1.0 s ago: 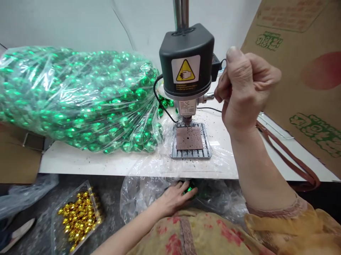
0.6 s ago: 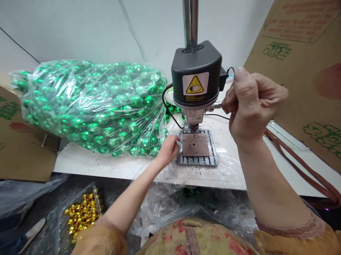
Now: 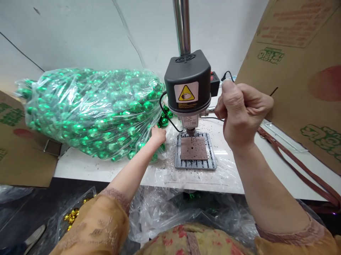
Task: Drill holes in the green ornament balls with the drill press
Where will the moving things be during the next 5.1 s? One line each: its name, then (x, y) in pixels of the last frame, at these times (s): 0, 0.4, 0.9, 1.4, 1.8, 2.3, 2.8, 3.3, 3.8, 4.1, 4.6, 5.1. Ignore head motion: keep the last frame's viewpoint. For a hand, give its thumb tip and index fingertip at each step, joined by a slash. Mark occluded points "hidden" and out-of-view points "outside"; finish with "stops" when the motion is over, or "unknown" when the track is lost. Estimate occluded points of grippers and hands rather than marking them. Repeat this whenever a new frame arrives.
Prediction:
green ornament ball: hidden (169, 141) (183, 141) (189, 143) (186, 142) (192, 145) (190, 143) (193, 144) stops
left hand: (168, 138)/(167, 132) (162, 133)/(167, 132) (186, 141)/(180, 136) (194, 145)/(188, 136) (189, 144)/(184, 136) (198, 149)/(192, 138) (196, 146)/(190, 137) (198, 148)/(192, 138) stops
right hand: (225, 81)/(220, 114) (227, 81)/(220, 114) (231, 80)/(221, 114) (227, 79)/(222, 114) (226, 76)/(220, 111) (223, 58)/(220, 99) (223, 58)/(220, 99) (221, 67)/(220, 103) (225, 104)/(221, 131) (225, 111)/(227, 135) (221, 121)/(225, 141) (226, 103)/(223, 130)

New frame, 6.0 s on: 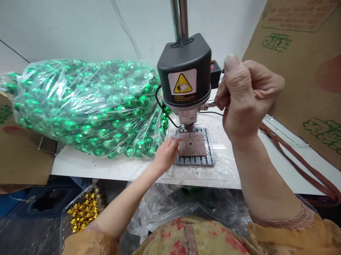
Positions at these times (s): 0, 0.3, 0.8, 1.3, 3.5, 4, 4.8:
drill press feed lever: (217, 103) (217, 103) (219, 103) (222, 102) hidden (225, 96) (219, 105)
green ornament ball: hidden hidden (172, 137) (179, 136) hidden hidden (170, 134)
left hand: (176, 146)/(182, 144) (164, 134)/(167, 130) (172, 131)/(173, 128) (175, 128)/(179, 128) unknown
right hand: (222, 56)/(222, 98) (226, 53)/(223, 98) (229, 56)/(223, 100) (232, 54)/(225, 103) (239, 48)/(225, 98) (232, 63)/(224, 106) (233, 66)/(222, 108)

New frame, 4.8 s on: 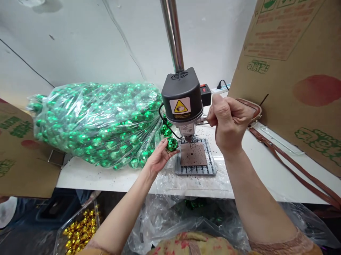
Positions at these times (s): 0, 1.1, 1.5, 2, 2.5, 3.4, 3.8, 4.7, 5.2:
green ornament ball: (172, 145) (190, 148) (192, 150) (193, 150) (192, 150) (193, 150) (194, 171) hidden hidden
green ornament ball: (167, 131) (167, 131) (167, 131) (167, 131) (167, 131) (167, 131) (167, 131) (167, 134) (181, 148)
left hand: (168, 138)/(170, 137) (194, 152)/(188, 143) (197, 154)/(191, 145) (197, 154)/(190, 145) (197, 155)/(191, 145) (197, 154)/(190, 145) (201, 180)/(194, 165) (170, 137)/(169, 131) (183, 148)/(176, 144)
right hand: (214, 95)/(211, 123) (214, 98)/(213, 124) (214, 97)/(212, 123) (215, 110)/(212, 133) (214, 122)/(214, 141) (212, 132)/(218, 149) (210, 87)/(212, 113) (214, 93)/(212, 119) (212, 94)/(212, 120)

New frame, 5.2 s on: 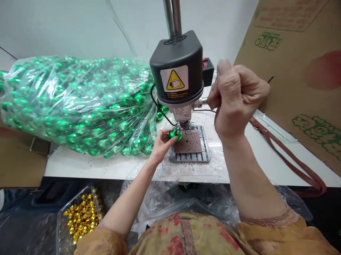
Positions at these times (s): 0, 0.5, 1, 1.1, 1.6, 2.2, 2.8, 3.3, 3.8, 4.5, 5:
drill press feed lever: (209, 101) (210, 100) (209, 101) (210, 103) (209, 106) (208, 109) (209, 101) (207, 100) (208, 100) (211, 101) (210, 99)
green ornament ball: (175, 135) (185, 136) (187, 137) (187, 137) (186, 137) (186, 138) (197, 193) hidden hidden hidden hidden
green ornament ball: hidden hidden hidden hidden hidden hidden hidden hidden (162, 119) (181, 134) (185, 137)
left hand: (177, 136)/(170, 132) (189, 141)/(182, 131) (192, 143)/(185, 132) (192, 143)/(185, 132) (192, 143)/(185, 133) (192, 144)/(185, 133) (204, 213)/(206, 198) (166, 115)/(165, 115) (167, 120)/(163, 116) (184, 140)/(180, 128) (189, 143)/(184, 130)
right hand: (220, 59)/(215, 101) (218, 59)/(219, 101) (218, 72)/(214, 109) (220, 82)/(214, 115) (217, 109)/(219, 132) (213, 116)/(217, 137) (219, 47)/(212, 86) (218, 46)/(212, 86) (218, 52)/(211, 89) (222, 49)/(215, 94) (223, 43)/(213, 91)

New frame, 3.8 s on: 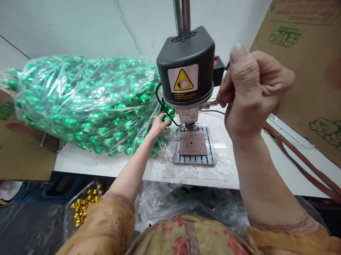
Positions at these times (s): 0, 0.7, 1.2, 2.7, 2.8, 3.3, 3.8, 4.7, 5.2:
green ornament ball: (167, 119) (186, 135) (190, 138) (192, 140) (192, 140) (193, 140) (189, 144) hidden hidden
green ornament ball: hidden (164, 122) (164, 122) (164, 122) (164, 122) (164, 122) (164, 122) (164, 122) (179, 139)
left hand: (171, 120)/(168, 116) (189, 141)/(184, 129) (193, 145)/(189, 131) (197, 144)/(190, 134) (197, 144)/(190, 134) (197, 145)/(191, 134) (196, 149)/(188, 139) (170, 126)/(169, 120) (177, 137)/(175, 129)
right hand: (233, 49)/(223, 91) (242, 45)/(227, 95) (243, 38)/(224, 92) (212, 117)/(210, 122) (213, 115)/(213, 123) (222, 121)/(230, 141) (226, 51)/(225, 98) (230, 60)/(224, 102) (234, 61)/(223, 104)

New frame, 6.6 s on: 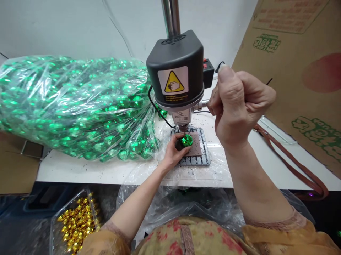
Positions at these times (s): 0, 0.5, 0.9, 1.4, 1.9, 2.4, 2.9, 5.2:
drill press feed lever: (210, 104) (209, 104) (208, 107) (208, 109) (209, 111) (212, 102) (210, 107) (205, 108)
green ornament ball: (186, 141) (186, 141) (186, 140) (186, 140) (185, 141) (181, 149) (187, 208) hidden
left hand: (191, 146)/(184, 136) (191, 145)/(184, 135) (191, 146)/(184, 136) (190, 146)/(184, 137) (191, 145)/(184, 136) (188, 147)/(183, 138) (189, 209)/(196, 211) (188, 229)/(189, 220)
right hand: (222, 67)/(215, 108) (220, 81)/(214, 116) (221, 101)/(217, 131) (216, 115)/(223, 140) (211, 124)/(218, 144) (217, 28)/(210, 82) (220, 51)/(218, 78) (211, 50)/(214, 86)

